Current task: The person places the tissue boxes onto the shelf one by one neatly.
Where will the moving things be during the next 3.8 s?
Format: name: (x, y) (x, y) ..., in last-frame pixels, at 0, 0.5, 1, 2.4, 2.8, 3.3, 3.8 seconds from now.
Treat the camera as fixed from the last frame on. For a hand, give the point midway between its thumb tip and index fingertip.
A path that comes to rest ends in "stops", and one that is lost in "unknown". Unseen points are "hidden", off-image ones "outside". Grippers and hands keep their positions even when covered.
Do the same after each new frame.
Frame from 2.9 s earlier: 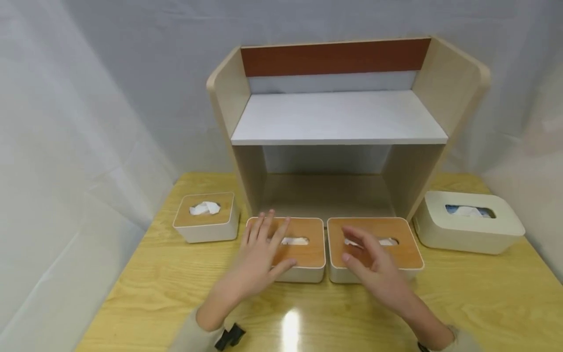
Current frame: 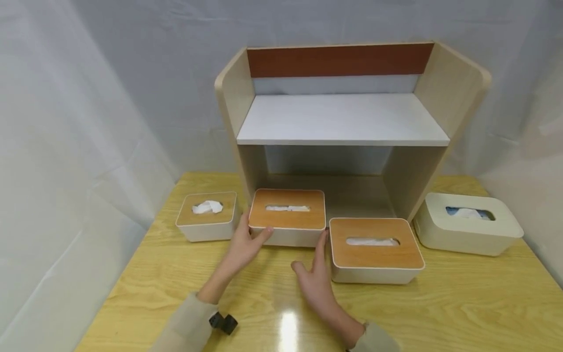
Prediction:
white tissue box with orange wooden lid: (288, 216) (288, 210) (291, 203) (291, 193) stops
left hand: (256, 214) (253, 216) (254, 215) (265, 213) (268, 213) (277, 217) (301, 230)
right hand: (303, 240) (301, 232) (302, 223) (299, 218) (300, 216) (305, 219) (344, 225)

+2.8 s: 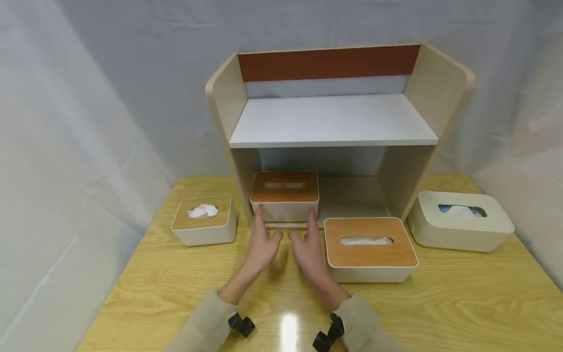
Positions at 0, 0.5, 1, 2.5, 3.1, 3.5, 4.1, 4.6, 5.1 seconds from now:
white tissue box with orange wooden lid: (369, 248) (369, 248) (369, 248) (368, 249) (369, 249) (369, 239) (366, 230) (364, 219) (360, 207)
left hand: (263, 215) (272, 219) (296, 231) (323, 246) (326, 245) (327, 237) (323, 228) (321, 220) (319, 217)
right hand: (295, 217) (299, 220) (338, 225) (388, 236) (386, 242) (385, 238) (386, 231) (386, 225) (383, 215)

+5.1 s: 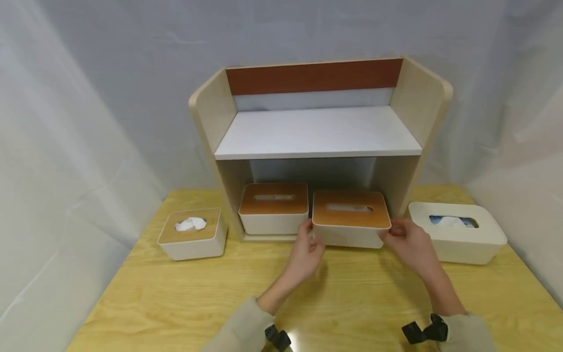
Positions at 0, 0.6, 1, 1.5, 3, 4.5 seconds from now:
white tissue box with orange wooden lid: (350, 217) (348, 205) stops
left hand: (309, 228) (312, 224) (312, 223) (340, 241) (410, 243) unknown
right hand: (373, 225) (368, 219) (369, 217) (383, 224) (472, 233) unknown

